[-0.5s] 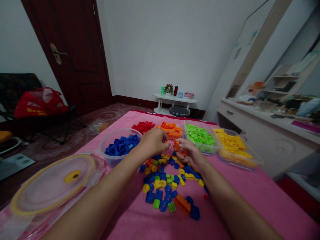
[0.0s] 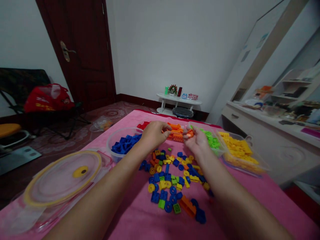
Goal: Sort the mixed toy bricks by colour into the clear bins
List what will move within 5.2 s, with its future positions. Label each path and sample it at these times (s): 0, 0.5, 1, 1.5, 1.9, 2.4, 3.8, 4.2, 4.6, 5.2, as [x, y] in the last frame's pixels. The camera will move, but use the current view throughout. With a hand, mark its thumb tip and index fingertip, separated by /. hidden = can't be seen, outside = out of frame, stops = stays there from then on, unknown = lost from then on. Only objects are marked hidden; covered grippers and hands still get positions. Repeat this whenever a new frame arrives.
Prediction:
handful of orange bricks: [190, 133] [169, 128] hidden hidden hidden hidden hidden hidden hidden hidden
left hand: [168, 132]/[171, 130] [165, 128]/[166, 128] [164, 125]/[166, 124] [166, 127]/[167, 126] [166, 128]/[167, 127] [170, 135]/[171, 135] [171, 175]/[175, 172] [161, 158]/[166, 158] [160, 167]/[168, 166] [177, 147]/[181, 143]
right hand: [190, 124]/[189, 128] [170, 127]/[168, 126] [151, 152]/[150, 143] [145, 162]/[149, 153] [149, 162]/[150, 157] [160, 189]/[157, 173] [180, 158]/[173, 155] [181, 171]/[176, 169] [182, 178]/[176, 181] [183, 145]/[185, 144]

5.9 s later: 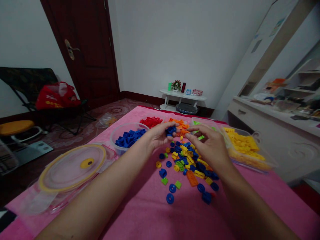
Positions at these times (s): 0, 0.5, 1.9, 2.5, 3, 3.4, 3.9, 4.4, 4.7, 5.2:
handful of blue bricks: hidden hidden hidden hidden hidden hidden hidden [177, 148] [169, 143] [170, 146]
left hand: [176, 123]/[179, 127] [151, 135]/[149, 135] unknown
right hand: [187, 135]/[186, 132] [169, 166]/[164, 162] [187, 135]/[187, 131] [182, 150]/[178, 150] [167, 211]/[163, 191] [173, 196]/[166, 190] [185, 190]/[169, 182] [184, 145]/[184, 142] [180, 158]/[174, 158] [189, 166]/[184, 165]

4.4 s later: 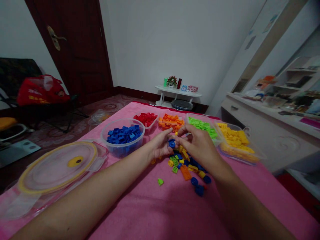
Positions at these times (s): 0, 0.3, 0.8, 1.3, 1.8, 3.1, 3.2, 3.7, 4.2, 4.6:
handful of blue bricks: [172, 143] [163, 138] [164, 142] hidden hidden [169, 137] [163, 127] hidden hidden hidden
left hand: [173, 130]/[179, 137] [167, 129]/[170, 130] [170, 132]/[172, 136] [161, 153]/[160, 150] [169, 147]/[168, 144] [173, 123]/[176, 131] [168, 113]/[171, 124] [147, 129]/[144, 128] [169, 149]/[173, 148] [173, 142]/[178, 141]
right hand: [178, 140]/[179, 137] [174, 154]/[169, 154] [183, 160]/[178, 160] [177, 157]/[172, 155] [178, 152]/[174, 149] [178, 133]/[176, 126] [182, 130]/[180, 125] [193, 150]/[187, 144] [189, 156]/[187, 151] [188, 141]/[187, 138]

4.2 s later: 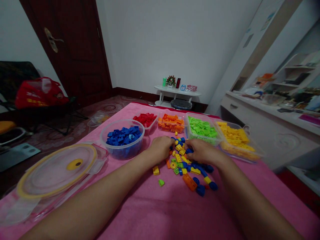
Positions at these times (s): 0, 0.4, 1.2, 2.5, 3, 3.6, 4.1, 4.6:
handful of blue bricks: hidden hidden [171, 144] hidden hidden hidden [169, 143] [168, 136]
left hand: [169, 150]/[173, 148] [173, 142]/[178, 141] [172, 130]/[181, 141] [158, 149]/[162, 146] [164, 142]/[166, 141] [166, 145]/[170, 144] [166, 146]/[172, 145] [169, 140]/[172, 137]
right hand: [189, 156]/[187, 151] [188, 141]/[187, 138] [183, 133]/[183, 131] [199, 156]/[191, 154] [196, 148]/[189, 147] [178, 152]/[176, 146] [176, 145]/[172, 138] [178, 145]/[176, 143]

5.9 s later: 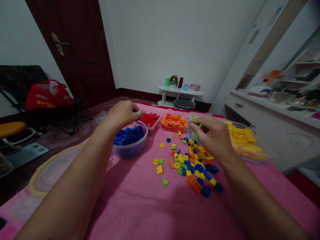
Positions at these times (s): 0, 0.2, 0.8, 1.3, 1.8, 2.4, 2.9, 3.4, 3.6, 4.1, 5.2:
handful of yellow bricks: hidden hidden hidden hidden [194, 150] [189, 141] [185, 133] [185, 143] [190, 151] [259, 133] hidden
left hand: [148, 113]/[140, 119] [146, 125]/[137, 129] [179, 166]/[182, 160] [173, 159]/[179, 156] [174, 158]/[173, 155] [176, 158]/[174, 155] [184, 135]/[181, 132] [190, 143]/[186, 142] [187, 131]/[180, 141] [184, 137]/[178, 144] [175, 146]/[179, 145]
right hand: [192, 125]/[189, 126] [191, 137]/[188, 138] [201, 172]/[195, 165] [192, 165]/[190, 162] [197, 153]/[194, 152] [197, 170]/[193, 170] [188, 138]/[187, 136] [186, 134]/[184, 138] [186, 144]/[185, 149] [264, 124]/[255, 124] [191, 146]/[185, 144]

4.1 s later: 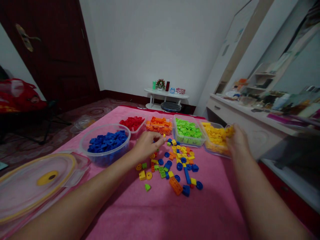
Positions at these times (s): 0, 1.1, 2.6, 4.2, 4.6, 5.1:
left hand: [165, 139]/[161, 147] [158, 149]/[163, 148] [163, 142]/[166, 140] [163, 129]/[165, 136] [129, 124]/[123, 127] [155, 145]/[160, 140]
right hand: [232, 124]/[226, 124] [173, 148]/[168, 146] [169, 162]/[166, 161] [170, 136]/[170, 130] [176, 143]/[168, 136] [163, 144]/[166, 145]

